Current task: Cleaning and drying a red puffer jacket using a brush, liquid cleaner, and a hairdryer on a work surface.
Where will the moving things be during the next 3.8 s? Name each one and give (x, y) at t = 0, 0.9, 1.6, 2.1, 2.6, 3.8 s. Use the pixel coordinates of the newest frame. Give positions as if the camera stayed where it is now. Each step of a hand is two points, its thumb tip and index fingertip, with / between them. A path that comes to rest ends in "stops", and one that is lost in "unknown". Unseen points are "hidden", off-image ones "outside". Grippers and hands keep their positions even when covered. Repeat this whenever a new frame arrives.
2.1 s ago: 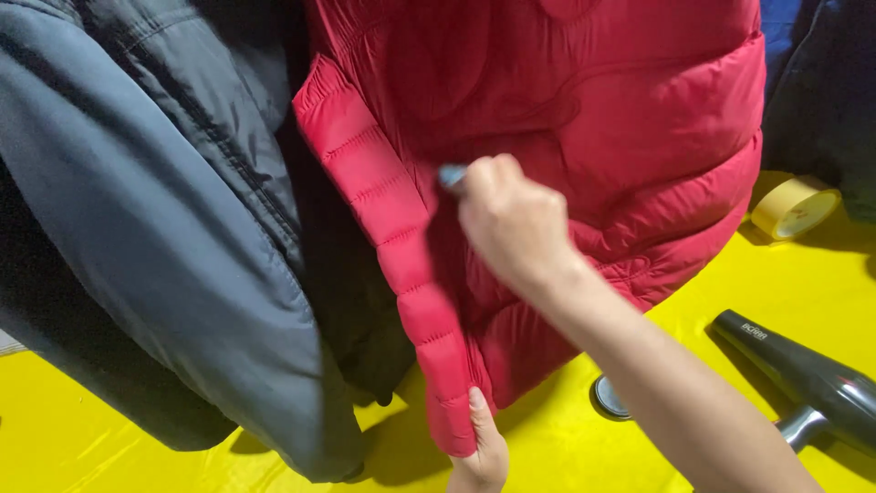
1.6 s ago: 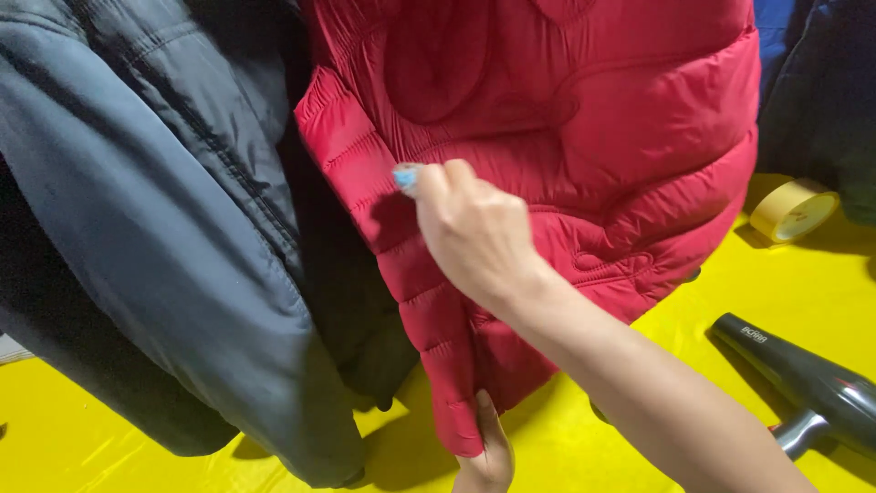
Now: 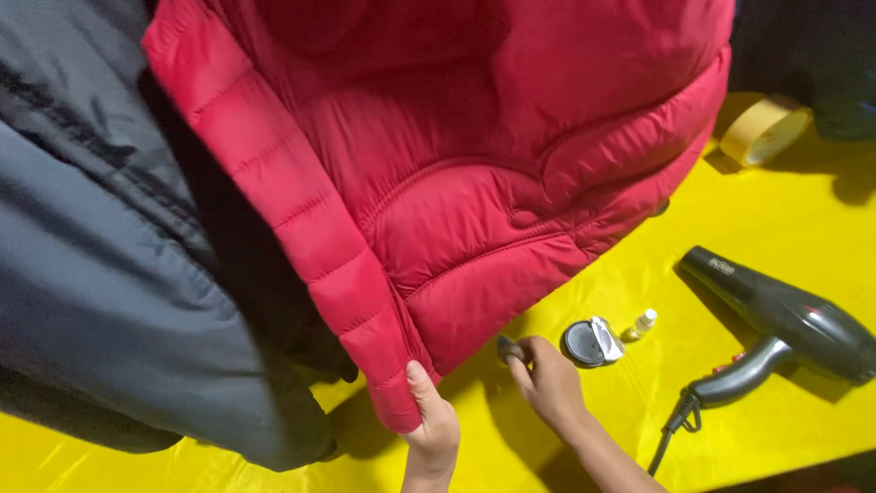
red puffer jacket: (452, 144) (429, 164) (420, 173) (449, 146) (474, 118) (410, 133)
small wooden-handled brush: (524, 363) (523, 389) stops
small white-capped spray bottle: (642, 325) (642, 325) (642, 325) (650, 323) (399, 202) (466, 76)
left hand: (416, 368)/(385, 356) (406, 379)/(372, 373) (400, 377)/(364, 370) (417, 377)/(388, 371) (431, 380)/(400, 363) (416, 379)/(386, 375)
right hand: (509, 359)/(516, 352) (652, 335)/(658, 334) (655, 339)/(680, 321) (645, 315)/(649, 322) (391, 214)/(374, 168) (452, 100)/(462, 57)

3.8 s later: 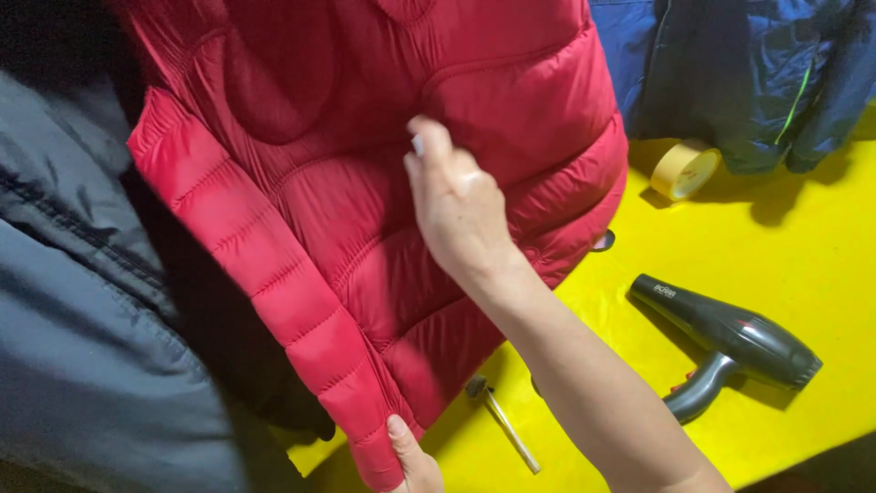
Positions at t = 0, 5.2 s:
red puffer jacket: (376, 192) (410, 183)
black hairdryer: (732, 336) (611, 264)
left hand: (397, 424)/(367, 423) (413, 406)/(380, 390)
right hand: (408, 168)/(414, 133) (530, 355)/(521, 389)

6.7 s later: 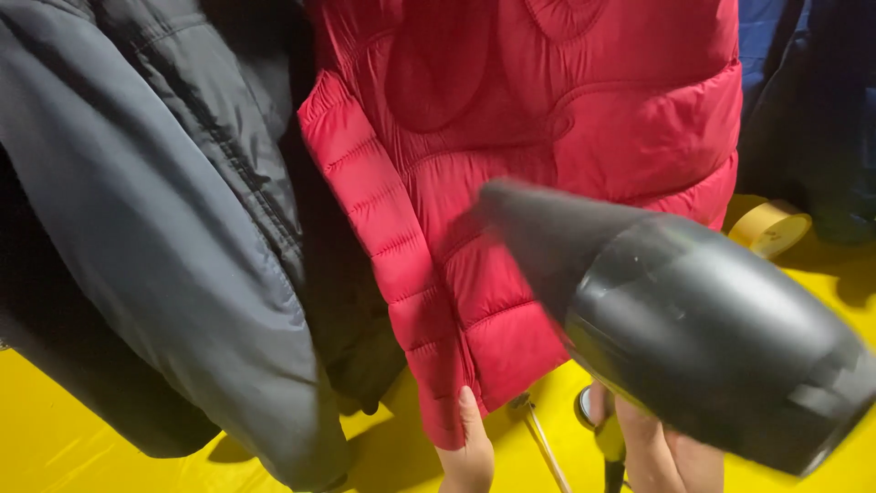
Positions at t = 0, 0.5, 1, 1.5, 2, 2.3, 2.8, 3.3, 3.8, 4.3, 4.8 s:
red puffer jacket: (520, 157) (516, 139) (519, 164) (499, 165) (508, 158) (507, 156) (490, 186) (489, 188) (513, 179) (515, 184) (507, 191)
black hairdryer: (684, 322) (635, 260) (687, 322) (686, 315) (703, 304) (706, 285) outside (819, 401) (792, 395) (781, 390) (781, 390)
left hand: (468, 397)/(429, 377) (464, 394)/(428, 373) (469, 393)/(433, 369) (458, 389)/(431, 360) (459, 390)/(435, 364) (461, 392)/(434, 363) (444, 390)/(416, 371) (444, 383)/(417, 362) (450, 383)/(425, 359) (458, 378)/(433, 355) (420, 383)/(410, 357)
right hand: (583, 470)/(591, 490) (585, 329)/(560, 361) (631, 376)/(610, 413) (620, 359)/(621, 373) (662, 375)/(626, 387) (707, 355)/(650, 347) outside (804, 419)/(785, 433) (769, 427)/(769, 436) (669, 407)/(730, 366) (579, 306)/(576, 290)

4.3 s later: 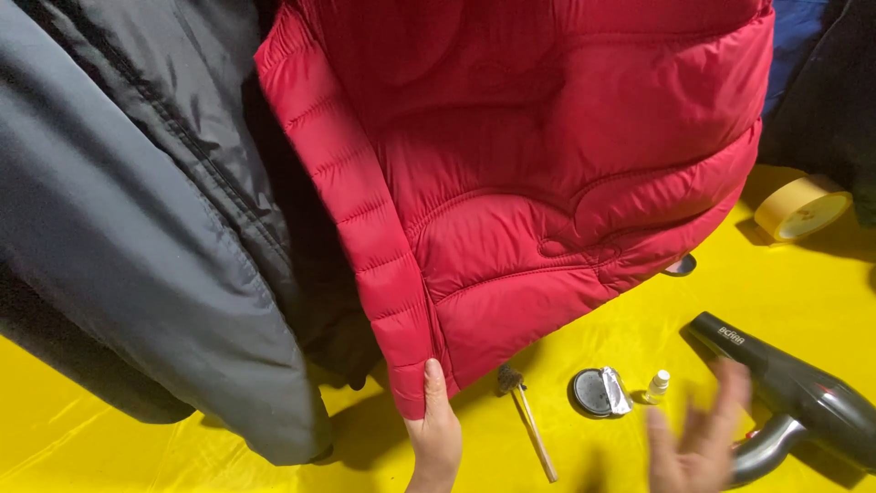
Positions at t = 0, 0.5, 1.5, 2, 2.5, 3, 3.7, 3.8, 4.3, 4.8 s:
red puffer jacket: (506, 157) (496, 166) (509, 156) (474, 166) (474, 173) (481, 215) (456, 215) (459, 215) (459, 216) (449, 208)
small wooden-handled brush: (531, 423) (531, 423) (531, 423) (531, 423) (531, 423) hidden hidden hidden (532, 396) (624, 393)
left hand: (434, 369)/(411, 341) (395, 371)/(389, 342) (380, 298)/(392, 273) (343, 312)/(349, 285) (323, 327)/(322, 297) (344, 312)/(374, 270) (366, 319)/(346, 290) (366, 318)/(347, 289) (368, 317)/(348, 289) (360, 317)/(339, 289)
right hand: (660, 409)/(733, 371) (568, 297)/(567, 279) (552, 330)/(531, 322) (553, 327)/(529, 326) (578, 311)/(553, 316) (576, 340)/(563, 345) (490, 376)/(498, 369) (495, 378)/(502, 370) (523, 392)/(524, 385) (620, 390)/(622, 367)

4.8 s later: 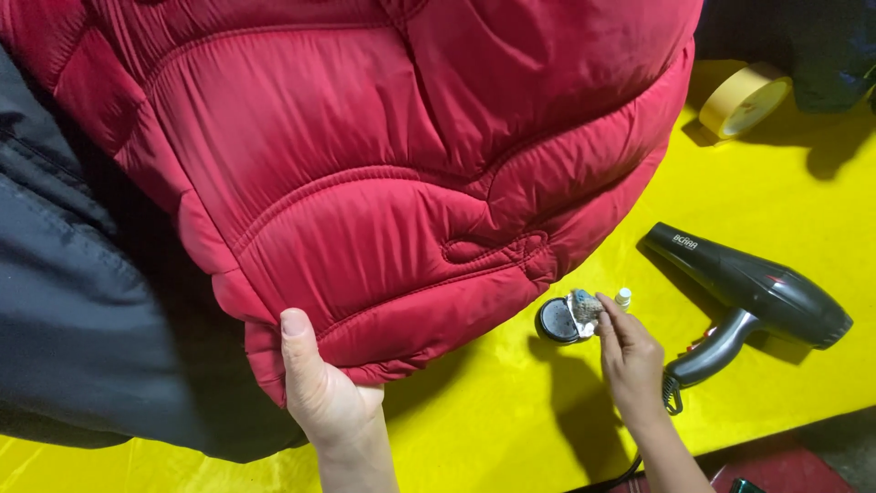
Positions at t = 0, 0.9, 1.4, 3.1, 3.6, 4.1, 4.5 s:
red puffer jacket: (383, 157) (406, 140) (422, 126) (461, 81) (404, 96) (424, 98) (456, 82)
small wooden-handled brush: (598, 320) (587, 323) (595, 325) (320, 127) (475, 122) (544, 133) (342, 145)
left hand: (293, 318)/(260, 285) (313, 312)/(283, 284) (318, 311)/(288, 273) (387, 279)/(382, 253) (409, 270)/(378, 244) (392, 269)/(359, 249) (415, 274)/(376, 226)
right hand: (597, 322)/(597, 299) (583, 325)/(584, 307) (592, 329)/(591, 309) (292, 108)/(218, 80) (442, 94)/(387, 68) (507, 82)/(477, 53) (313, 116)/(236, 95)

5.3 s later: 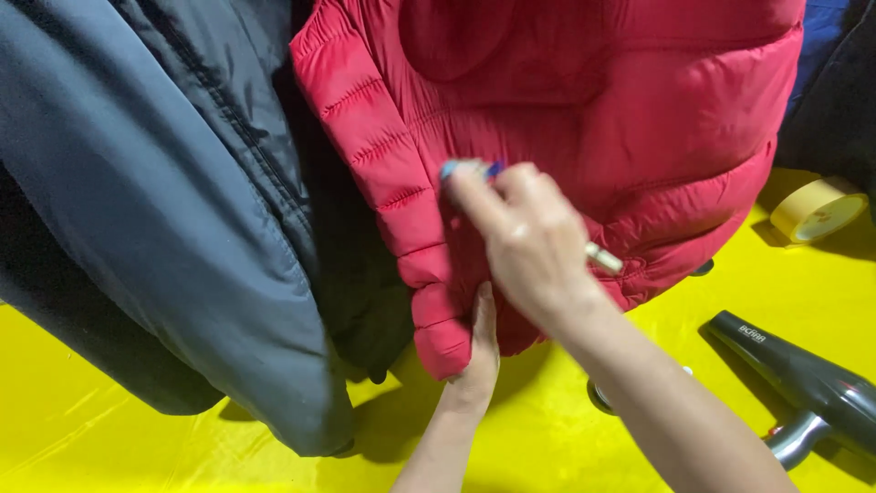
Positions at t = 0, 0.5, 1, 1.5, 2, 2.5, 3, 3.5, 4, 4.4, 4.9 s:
red puffer jacket: (554, 151) (576, 151) (539, 145) (542, 154) (519, 156) (515, 177) (486, 183) (487, 187) (472, 177) (518, 154) (535, 147)
small wooden-handled brush: (520, 211) (484, 170) (550, 220) (609, 180) (591, 217) (572, 413) (545, 397) (559, 418) stops
small white-capped spray bottle: (682, 377) (682, 377) (682, 377) (682, 377) (682, 377) (682, 377) (682, 377) (682, 377) (682, 377) (685, 380) (707, 377)
left hand: (487, 287)/(460, 259) (471, 295)/(484, 271) (465, 305)/(481, 288) (486, 288)/(461, 265) (472, 290)/(433, 268) (455, 286)/(425, 265) (427, 294)/(393, 273) (419, 298)/(388, 275) (416, 302)/(384, 283) (434, 299)/(409, 276) (454, 294)/(436, 269)
right hand: (487, 193)/(462, 165) (468, 161)/(424, 137) (511, 215)/(496, 178) (600, 150)/(573, 110) (584, 224)/(575, 186) (564, 394)/(559, 375) (541, 390)/(546, 368) (650, 431)/(652, 405) (660, 377)/(705, 359) (667, 374)/(680, 370) (688, 367)/(693, 359)

